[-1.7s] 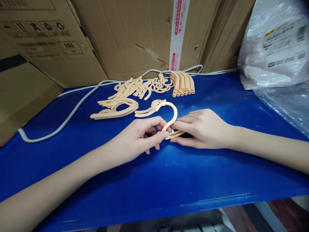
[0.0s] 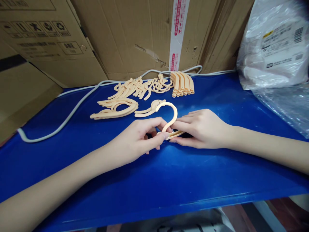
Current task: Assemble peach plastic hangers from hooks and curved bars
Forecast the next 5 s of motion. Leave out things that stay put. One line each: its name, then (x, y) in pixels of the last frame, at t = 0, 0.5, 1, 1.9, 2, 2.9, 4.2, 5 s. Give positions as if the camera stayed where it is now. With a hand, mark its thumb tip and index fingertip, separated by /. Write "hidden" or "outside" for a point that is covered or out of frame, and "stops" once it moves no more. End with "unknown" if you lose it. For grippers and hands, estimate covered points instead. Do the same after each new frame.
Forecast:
left hand: (172, 135)/(169, 138) (173, 136)/(169, 139) (172, 137)/(170, 140) (168, 139)/(170, 140) (169, 139)/(170, 140) (170, 138)/(169, 141) (171, 138)/(170, 141) (176, 141)/(172, 142)

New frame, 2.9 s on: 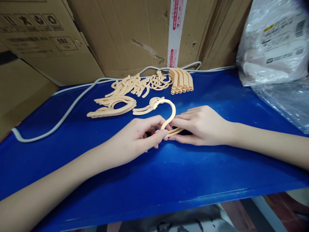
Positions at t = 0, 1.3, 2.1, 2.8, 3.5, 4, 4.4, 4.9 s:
peach hanger hook with one arm attached: (163, 126) (163, 127) (163, 128) (163, 128) (164, 128) (159, 124) (158, 117) (157, 118)
left hand: (169, 135)/(167, 139) (169, 135)/(168, 138) (174, 139)/(170, 139) (171, 140)/(171, 137) (169, 141)/(171, 137) (162, 140)/(171, 136) (163, 121)/(160, 134) (160, 123)/(151, 134)
right hand: (171, 139)/(172, 131) (170, 139)/(172, 131) (171, 138)/(174, 131) (171, 139)/(175, 131) (171, 139)/(176, 131) (173, 135)/(174, 132) (174, 130)/(178, 128) (175, 133)/(179, 132)

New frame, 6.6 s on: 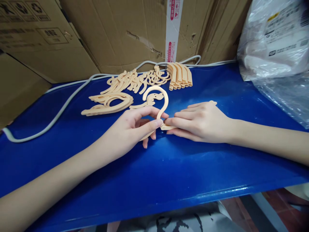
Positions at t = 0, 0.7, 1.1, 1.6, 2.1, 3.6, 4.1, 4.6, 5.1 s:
left hand: (167, 122)/(167, 121) (169, 124)/(164, 125) (170, 124)/(165, 126) (171, 125)/(166, 129) (168, 126)/(164, 129) (166, 126)/(165, 129) (169, 125)/(167, 128) (170, 126)/(167, 128) (169, 129)/(166, 129)

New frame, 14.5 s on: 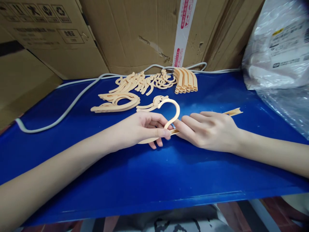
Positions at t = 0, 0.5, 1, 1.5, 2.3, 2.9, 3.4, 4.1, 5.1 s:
peach curved hanger bar: (205, 123) (201, 122) (204, 123) (203, 125) (197, 125) stops
left hand: (174, 134)/(172, 134) (174, 129)/(172, 129) (174, 132)/(172, 132) (178, 134)/(172, 134) (180, 133)/(171, 134) (181, 133)/(171, 135) (181, 133)/(171, 133) (179, 134)/(170, 136) (176, 129)/(170, 134)
right hand: (179, 125)/(186, 129) (176, 129)/(183, 129) (179, 125)/(186, 131) (175, 131)/(187, 133) (173, 137)/(182, 132) (173, 136)/(179, 131) (172, 136)/(178, 130) (174, 137)/(177, 129) (173, 137)/(183, 132)

